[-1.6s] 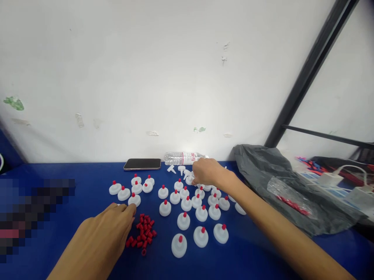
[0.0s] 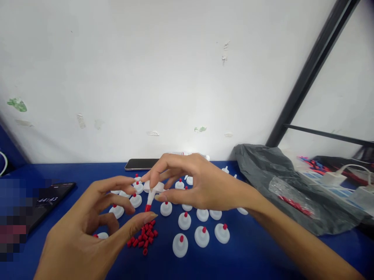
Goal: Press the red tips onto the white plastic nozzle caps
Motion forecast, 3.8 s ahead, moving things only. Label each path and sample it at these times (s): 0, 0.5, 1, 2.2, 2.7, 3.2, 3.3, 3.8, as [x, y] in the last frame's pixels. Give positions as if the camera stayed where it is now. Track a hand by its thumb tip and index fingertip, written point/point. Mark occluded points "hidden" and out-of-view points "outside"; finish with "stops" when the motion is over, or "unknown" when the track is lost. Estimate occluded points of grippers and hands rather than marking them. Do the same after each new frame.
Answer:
white plastic nozzle cap: [153, 190] [137, 204] [144, 203] [192, 188] [192, 188] [192, 188] [192, 188] hidden
small red tip: hidden [143, 220] [143, 217] [193, 183] [193, 183] [193, 183] [193, 183] hidden
white plastic nozzle cap: hidden hidden hidden hidden hidden [189, 164] [187, 167] [163, 199]
small red tip: hidden hidden hidden hidden hidden hidden [137, 211] [143, 203]
right hand: [156, 205]/[150, 194] [131, 259]/[131, 227] [138, 242]/[139, 228] [194, 180]/[192, 182] [191, 176]/[191, 170] [191, 162]/[191, 163] [188, 164]/[188, 165] [149, 220]/[156, 198]

